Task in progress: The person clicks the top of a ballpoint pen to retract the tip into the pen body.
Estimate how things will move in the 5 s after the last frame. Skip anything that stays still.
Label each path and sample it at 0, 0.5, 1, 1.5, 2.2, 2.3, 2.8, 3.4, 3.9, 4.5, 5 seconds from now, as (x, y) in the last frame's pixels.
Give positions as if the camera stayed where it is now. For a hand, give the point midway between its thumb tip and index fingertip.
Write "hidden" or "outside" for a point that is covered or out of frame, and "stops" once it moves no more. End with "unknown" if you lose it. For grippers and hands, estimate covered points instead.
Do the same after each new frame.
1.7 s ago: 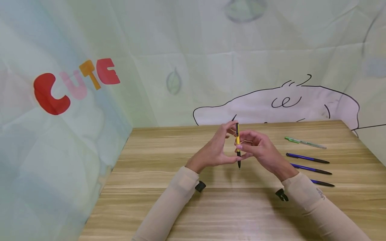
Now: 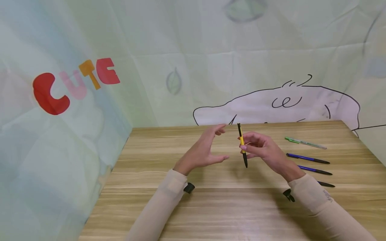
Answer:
yellow and black ballpoint pen: (243, 145) (249, 144) (262, 143) (275, 142) (287, 142) (288, 143) (296, 144) (302, 146) (305, 148) stops
left hand: (220, 140) (211, 145) (204, 149) (198, 151) (190, 154) (190, 154) (189, 154) (188, 154) stops
right hand: (233, 143) (240, 144) (252, 143) (264, 142) (276, 142) (277, 142) (284, 143) (290, 146) (293, 148) stops

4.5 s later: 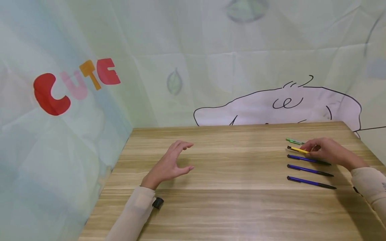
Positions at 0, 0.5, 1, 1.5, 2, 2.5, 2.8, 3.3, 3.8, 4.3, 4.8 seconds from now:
blue and black ballpoint pen: (309, 160) (309, 160) (309, 160) (309, 160) (309, 160) (309, 160) (305, 160) (306, 160) (306, 157) (301, 152) (295, 151)
left hand: (187, 155) (186, 156) (186, 156) (186, 156) (186, 155) (186, 156) (186, 156) (186, 155) (188, 154) (192, 152) (195, 150)
right hand: (294, 152) (292, 151) (293, 150) (295, 150) (295, 153) (294, 157) (295, 159) (295, 159) (295, 156) (291, 151) (282, 149)

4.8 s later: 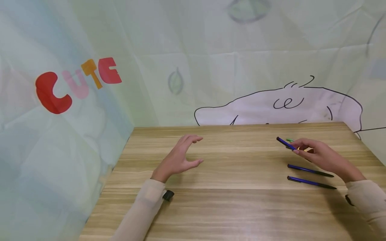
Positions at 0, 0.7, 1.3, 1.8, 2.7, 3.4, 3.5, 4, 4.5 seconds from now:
blue and black ballpoint pen: (294, 149) (282, 148) (272, 148) (266, 148) (254, 148) (247, 148) (246, 148) (241, 148) (239, 148)
left hand: (196, 149) (202, 146) (208, 145) (213, 144) (221, 142) (229, 142) (231, 142) stops
right hand: (283, 149) (270, 147) (262, 147) (256, 147) (245, 146) (238, 147) (236, 147) (231, 147) (230, 147)

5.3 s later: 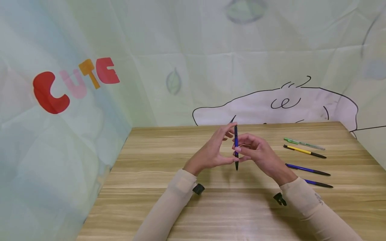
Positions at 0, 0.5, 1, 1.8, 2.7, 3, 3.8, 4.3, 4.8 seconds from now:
blue and black ballpoint pen: (236, 147) (237, 147) (237, 148) (241, 151) (257, 151) (265, 150) (279, 147) (288, 147) (294, 149)
left hand: (229, 141) (230, 142) (229, 142) (223, 144) (207, 150) (204, 151) (198, 152) (196, 153) (195, 153)
right hand: (227, 146) (228, 146) (228, 148) (232, 150) (248, 150) (255, 150) (270, 146) (277, 145) (283, 147)

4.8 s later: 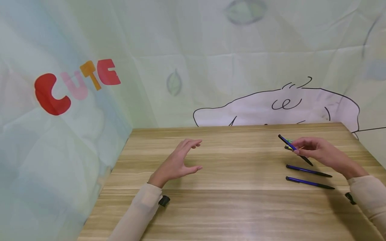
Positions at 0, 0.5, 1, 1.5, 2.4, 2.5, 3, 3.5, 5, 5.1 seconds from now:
blue and black ballpoint pen: (296, 150) (299, 151) (303, 152) (306, 154) (305, 159) (305, 159) (305, 160) (305, 160) (300, 158) (300, 158)
right hand: (284, 148) (289, 150) (292, 151) (294, 152) (294, 158) (294, 159) (293, 159) (293, 159) (292, 167) (292, 167)

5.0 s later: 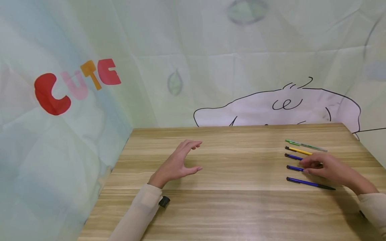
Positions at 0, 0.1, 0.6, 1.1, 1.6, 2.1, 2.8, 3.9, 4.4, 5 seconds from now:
blue and black ballpoint pen: (303, 170) (303, 170) (307, 171) (306, 171) (305, 166) (300, 162) (289, 157) (275, 151) (269, 149) (261, 148)
left hand: (195, 155) (195, 155) (196, 155) (196, 155) (196, 154) (198, 153) (201, 151) (210, 146) (213, 144) (217, 142)
right hand: (293, 167) (293, 167) (294, 170) (294, 170) (292, 165) (287, 161) (277, 155) (263, 149) (257, 148) (251, 146)

